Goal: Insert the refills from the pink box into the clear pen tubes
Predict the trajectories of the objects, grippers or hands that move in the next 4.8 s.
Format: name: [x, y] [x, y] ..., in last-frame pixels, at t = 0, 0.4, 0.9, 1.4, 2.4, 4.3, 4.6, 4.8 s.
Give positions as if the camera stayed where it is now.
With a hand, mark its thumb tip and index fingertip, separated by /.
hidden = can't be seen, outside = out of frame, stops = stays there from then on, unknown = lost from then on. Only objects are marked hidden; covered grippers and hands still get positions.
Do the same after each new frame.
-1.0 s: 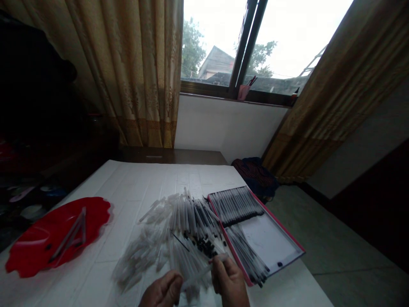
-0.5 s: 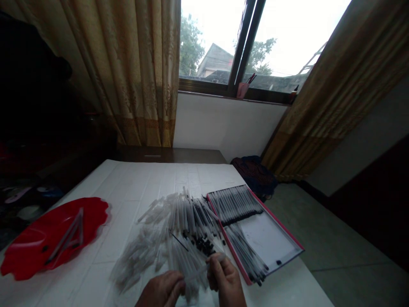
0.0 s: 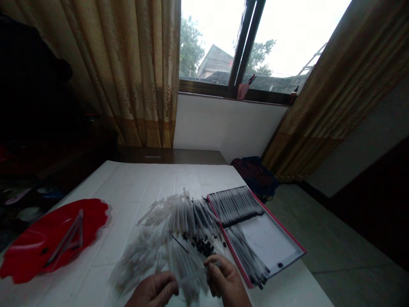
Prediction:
clear pen tube: [193, 275] [201, 245] [206, 247] [198, 254] hidden hidden hidden hidden
thin black refill: [181, 245] [181, 245] [186, 238] [158, 222] [155, 219] stops
left hand: [180, 282]/[174, 296] [167, 246]/[174, 241] [173, 232]/[179, 238] [149, 224]/[155, 223] [145, 256]/[151, 246] [172, 286]/[172, 277] [170, 282]/[172, 278] [172, 286]/[173, 271]
right hand: [210, 261]/[205, 267] [219, 249]/[220, 252] [220, 256]/[224, 264] [209, 266]/[214, 273] [263, 259]/[259, 262] [210, 264]/[206, 263] stops

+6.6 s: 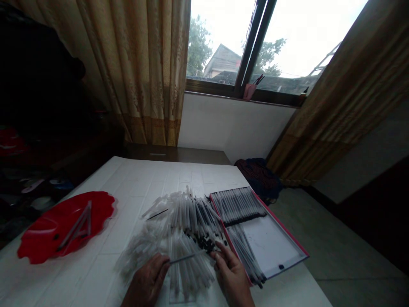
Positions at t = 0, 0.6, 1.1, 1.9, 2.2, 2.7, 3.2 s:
clear pen tube: [182, 258] [180, 254] [174, 246] [187, 260] [187, 270] [209, 247] hidden
pen refill: [187, 257] [212, 251] [216, 247] hidden hidden hidden hidden
left hand: [168, 269]/[171, 260] [163, 261]/[165, 256] [157, 258]/[159, 252] [168, 273]/[172, 261] [175, 283]/[178, 283] [149, 245]/[151, 236] [149, 254]/[151, 238]
right hand: [214, 251]/[213, 242] [232, 249]/[231, 250] [226, 253]/[226, 253] [201, 256]/[194, 254] [204, 258]/[195, 266] [215, 257]/[216, 253] [213, 265]/[208, 258]

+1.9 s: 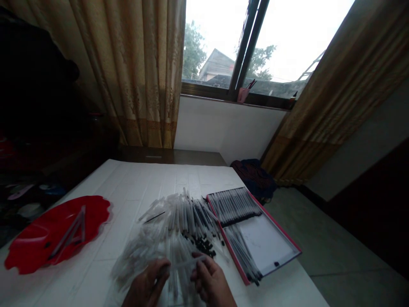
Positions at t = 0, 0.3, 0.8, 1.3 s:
clear pen tube: [185, 263] [185, 273] [206, 249] hidden
left hand: [166, 277]/[170, 265] [173, 287]/[176, 287] [146, 250]/[148, 241] [146, 259]/[148, 243]
right hand: [199, 257]/[191, 256] [202, 260]/[193, 268] [213, 258]/[213, 255] [211, 267]/[206, 260]

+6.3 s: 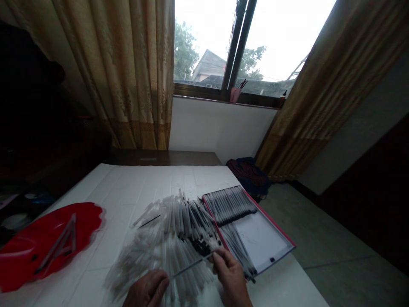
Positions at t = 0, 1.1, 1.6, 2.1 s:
clear pen tube: [189, 267] hidden [183, 276] [201, 254]
pen refill: [192, 265] [201, 241] hidden hidden
right hand: [211, 252]/[210, 255] [210, 243]/[211, 240] [198, 259]/[193, 270] [215, 249]/[210, 255]

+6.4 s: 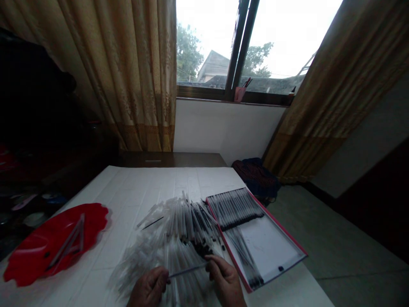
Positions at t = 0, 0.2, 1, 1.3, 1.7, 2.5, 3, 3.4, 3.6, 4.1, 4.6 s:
clear pen tube: [187, 270] [185, 269] [186, 268] [187, 268] [189, 268] [188, 269] [184, 264] [177, 252] [177, 252] [177, 255] [182, 264]
pen refill: [189, 269] [187, 269] [188, 268] [189, 268] [190, 268] [190, 269] [190, 262] [207, 216] [205, 218] hidden hidden
left hand: [167, 273]/[167, 287] [169, 279]/[170, 265] [166, 276]/[170, 273] [168, 278]/[169, 271] [168, 278]/[170, 269] [168, 276]/[170, 274] [164, 274]/[167, 270] [159, 267]/[162, 263] [159, 268]/[162, 263] [159, 269]/[163, 263] [165, 275]/[167, 266]
right hand: [210, 261]/[204, 259] [211, 261]/[204, 258] [210, 261]/[205, 258] [209, 261]/[205, 257] [211, 260]/[207, 256] [209, 261]/[206, 260] [222, 249]/[220, 250] [223, 229]/[222, 230] [214, 230]/[214, 230] [215, 232]/[214, 232] [201, 248]/[193, 256]

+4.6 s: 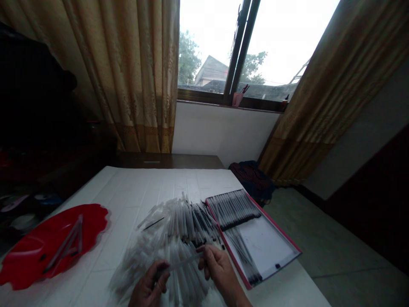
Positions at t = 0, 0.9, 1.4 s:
left hand: [167, 273]/[168, 266] [142, 251]/[143, 244] [137, 255]/[139, 243]
right hand: [203, 246]/[195, 254] [206, 262]/[203, 256] [208, 272]/[204, 266]

